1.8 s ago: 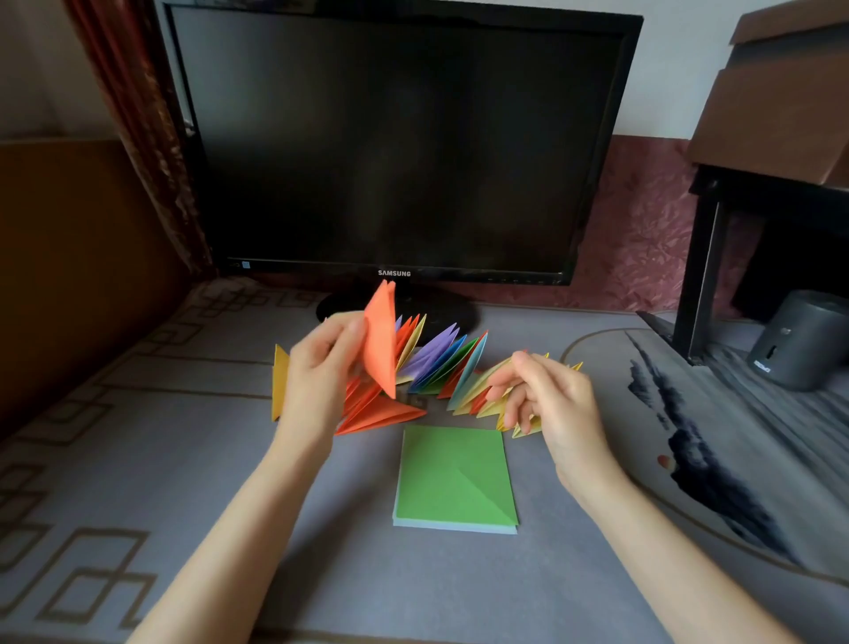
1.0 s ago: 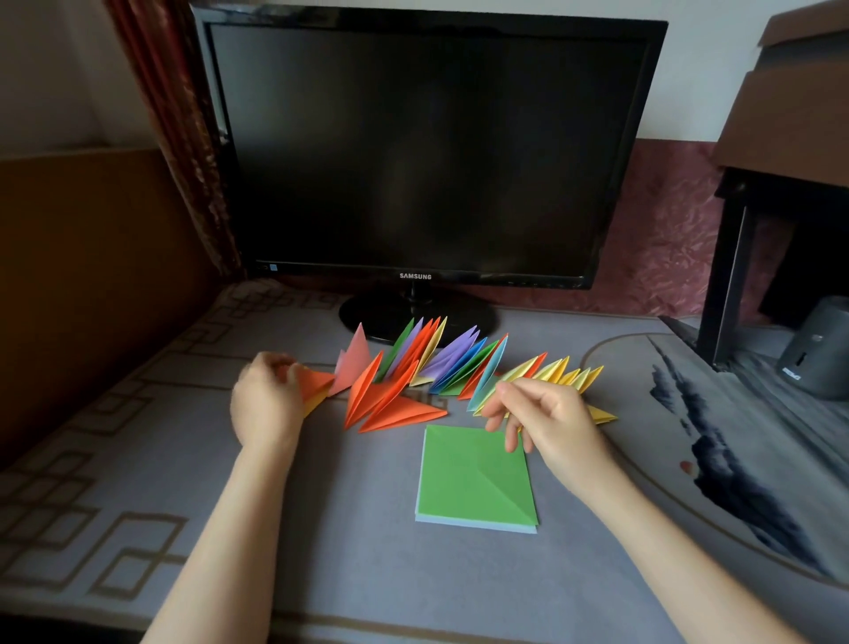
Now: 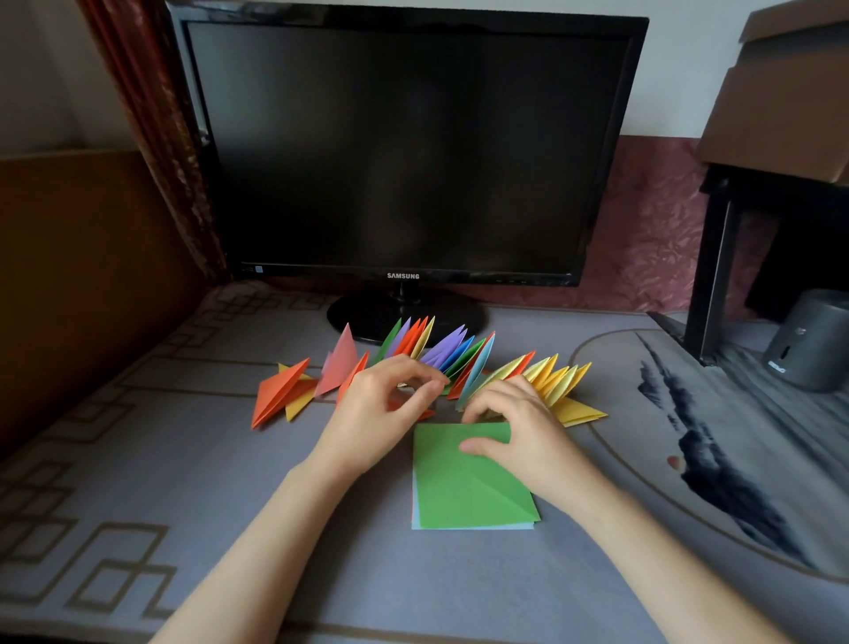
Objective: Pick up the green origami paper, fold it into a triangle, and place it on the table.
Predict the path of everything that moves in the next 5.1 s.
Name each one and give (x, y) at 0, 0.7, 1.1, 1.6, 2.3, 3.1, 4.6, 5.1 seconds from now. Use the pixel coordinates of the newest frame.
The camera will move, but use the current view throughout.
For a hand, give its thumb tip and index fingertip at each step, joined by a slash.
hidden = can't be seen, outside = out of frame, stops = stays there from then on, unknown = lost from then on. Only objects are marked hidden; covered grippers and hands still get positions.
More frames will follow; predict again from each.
green origami paper: (471, 475) (462, 402) (450, 399) (461, 385) (477, 387) (469, 395) (479, 363) (464, 376)
left hand: (439, 380)/(449, 381) (439, 384)/(440, 376) (428, 372)/(436, 372) (428, 361)/(458, 380) (484, 404)/(473, 380) (466, 414)/(465, 391) (464, 433)/(480, 365) (471, 413)/(476, 388)
right hand: (452, 444)/(459, 424) (521, 385)/(477, 358) (475, 425)/(442, 396) (468, 398)/(465, 393) (482, 387)/(495, 374) (485, 381)/(493, 379) (490, 380)/(500, 393) (483, 382)/(492, 395)

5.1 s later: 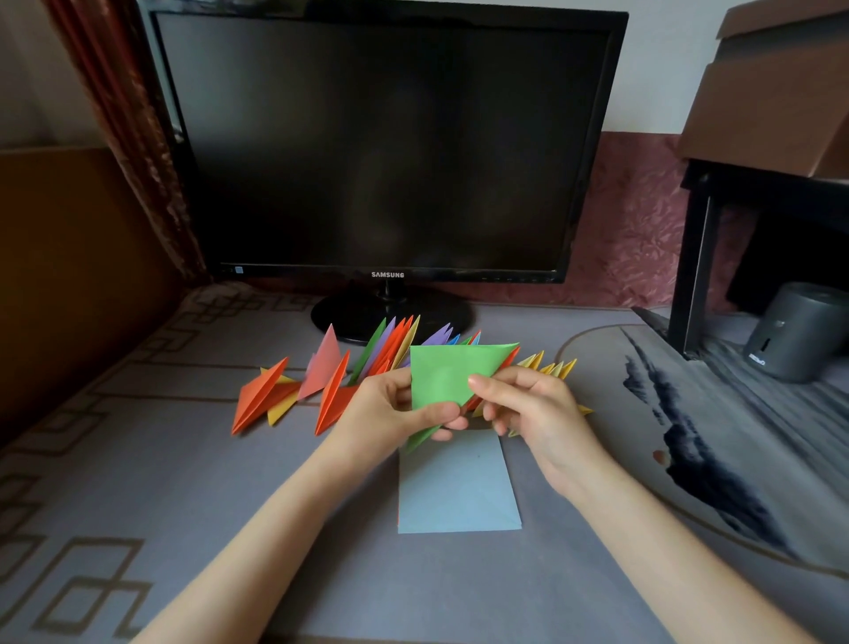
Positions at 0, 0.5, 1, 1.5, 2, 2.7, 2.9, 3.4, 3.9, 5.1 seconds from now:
green origami paper: (448, 376) (447, 378) (447, 380) (451, 382) (445, 381) (462, 396) (458, 412) (466, 410) (467, 411) (473, 392)
left hand: (457, 413)/(461, 387) (457, 413)/(463, 376) (457, 413)/(461, 373) (455, 386)/(454, 367) (417, 373)/(427, 373) (427, 361)/(445, 357) (438, 381)/(436, 364) (439, 383)/(437, 369) (433, 373)/(440, 367) (431, 373)/(432, 373)
right hand: (468, 382)/(478, 395) (500, 357)/(500, 370) (534, 337)/(517, 351) (464, 387)/(461, 388) (479, 391)/(456, 368) (471, 381)/(469, 375) (460, 394)/(459, 384) (463, 385)/(464, 385) (461, 386)/(463, 386) (480, 370)/(469, 377)

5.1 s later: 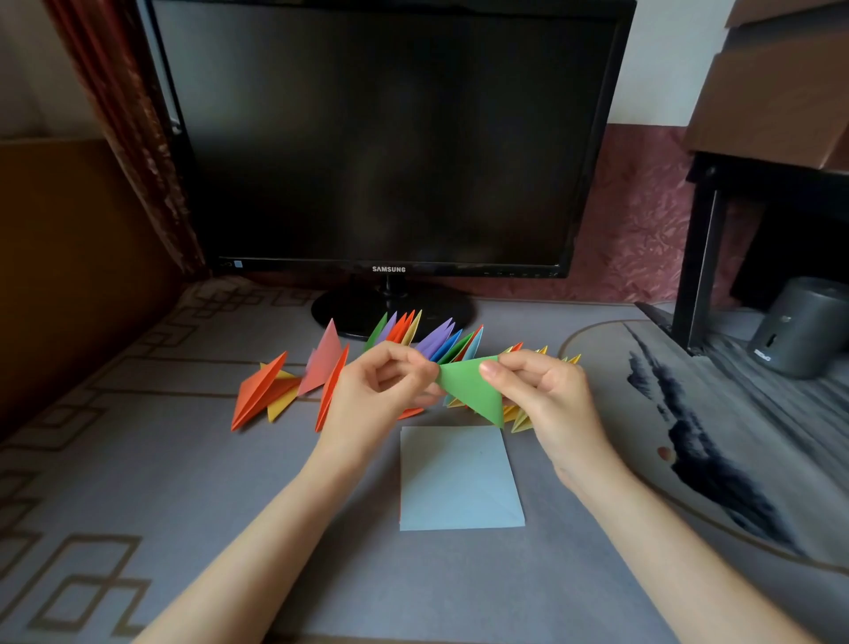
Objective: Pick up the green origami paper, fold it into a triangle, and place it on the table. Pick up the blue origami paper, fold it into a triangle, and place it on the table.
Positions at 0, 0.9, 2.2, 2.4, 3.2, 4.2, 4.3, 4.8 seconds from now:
green origami paper: (476, 388) (454, 419) (424, 395) (387, 365) (307, 407) (277, 407) stops
light blue origami paper: (460, 477) (460, 477) (460, 477) (460, 477) (460, 477) (446, 435) (449, 425) (436, 386)
left hand: (433, 368)/(434, 369) (457, 382)/(455, 385) (415, 350)/(413, 365) (369, 325)/(372, 343) (306, 371)/(291, 376) (433, 373)/(435, 362) (444, 384)/(439, 364) (423, 371)/(423, 358)
right hand: (484, 365)/(472, 372) (456, 390)/(453, 390) (452, 390)/(473, 419) (458, 390)/(479, 420) (457, 392)/(466, 424) (458, 394)/(475, 394) (464, 384)/(484, 385) (512, 414)/(437, 377)

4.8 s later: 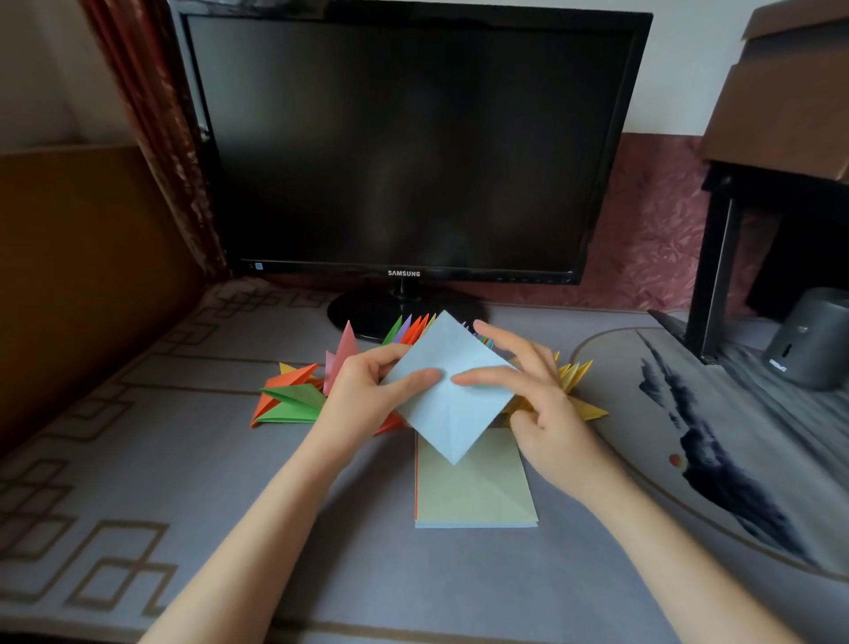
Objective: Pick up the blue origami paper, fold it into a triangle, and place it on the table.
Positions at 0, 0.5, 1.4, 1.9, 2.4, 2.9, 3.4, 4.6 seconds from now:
light blue origami paper: (451, 388) (462, 378) (470, 393) (470, 396) (467, 379) (477, 380) (461, 391) (445, 375)
left hand: (438, 373)/(437, 360) (439, 374)/(453, 380) (464, 405)/(459, 390) (472, 420)/(463, 401) (466, 413)/(461, 399) (447, 405)/(434, 406) (466, 430)/(458, 391) (448, 404)/(448, 383)
right hand: (525, 417)/(452, 379) (463, 398)/(470, 398) (478, 386)/(479, 388) (481, 385)/(477, 387) (468, 406)/(471, 396) (480, 404)/(484, 394) (463, 418)/(470, 406) (493, 386)/(488, 375)

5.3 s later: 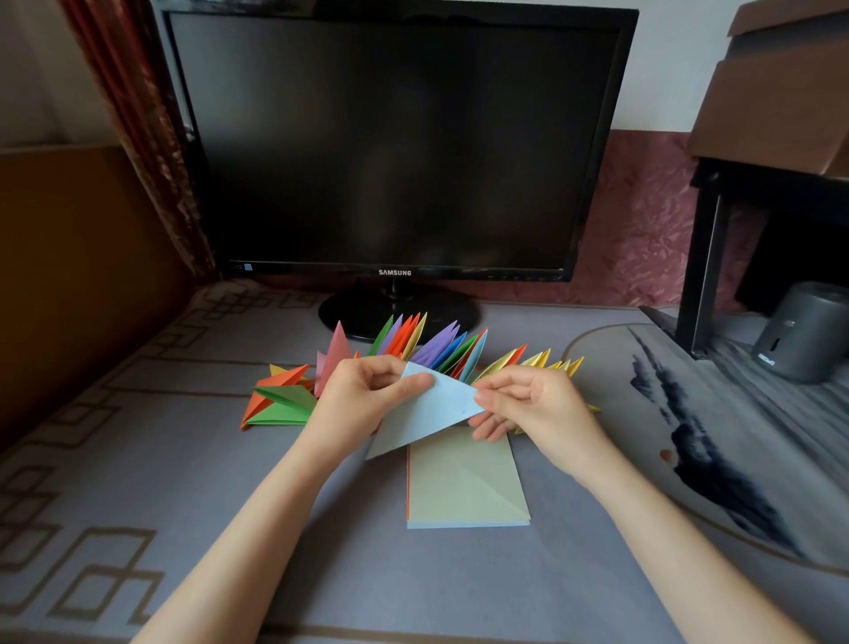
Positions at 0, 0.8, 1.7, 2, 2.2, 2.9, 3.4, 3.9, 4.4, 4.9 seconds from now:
light blue origami paper: (424, 408) (437, 388) (475, 366) (473, 376) (460, 396) (467, 394) (471, 398) (471, 410) (463, 407) (441, 409)
left hand: (432, 374)/(429, 383) (420, 368)/(434, 371) (462, 411)/(479, 402) (431, 356)/(447, 344) (442, 370)/(438, 346) (441, 369)/(434, 356) (435, 372)/(442, 368) (455, 388)/(456, 389) (457, 380)/(457, 380) (440, 366)/(439, 379)
right hand: (477, 393)/(472, 392) (450, 413)/(432, 396) (497, 359)/(496, 355) (490, 365)/(491, 357) (475, 382)/(472, 373) (467, 380)/(463, 375) (469, 383)/(466, 380) (470, 383)/(464, 382) (467, 387)/(461, 391) (452, 399)/(448, 405)

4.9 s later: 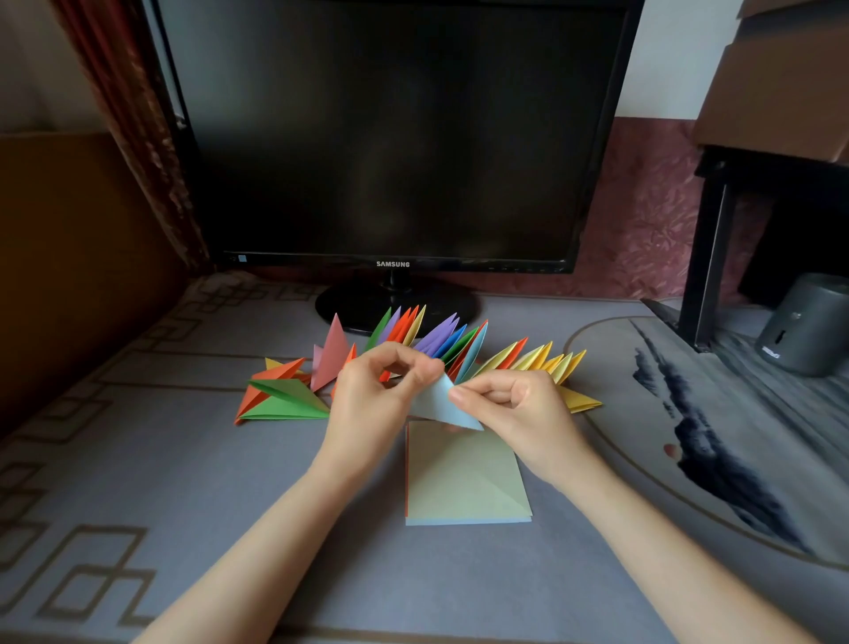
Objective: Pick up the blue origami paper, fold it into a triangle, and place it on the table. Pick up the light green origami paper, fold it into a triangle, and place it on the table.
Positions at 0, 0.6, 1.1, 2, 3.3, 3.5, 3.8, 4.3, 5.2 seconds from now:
light blue origami paper: (440, 404) (394, 363) (341, 367) hidden (309, 394) stops
light green origami paper: (467, 470) (467, 470) (467, 470) (466, 462) (441, 377) (443, 382) (448, 358) (469, 371) (462, 384)
left hand: (439, 359)/(438, 372) (375, 325)/(379, 340) (321, 333)/(318, 341) (392, 353)/(395, 350) (429, 362)/(427, 355) (427, 359)/(434, 358) (426, 355)/(447, 366) (458, 377)/(465, 383) (466, 415)/(458, 394)
right hand: (451, 393)/(447, 399) (456, 394)/(452, 409) (462, 393)/(458, 407) (442, 444)/(448, 410) (510, 405)/(437, 379) (467, 407)/(439, 385) (461, 388)/(458, 384) (473, 377)/(480, 369) (475, 370)/(479, 375)

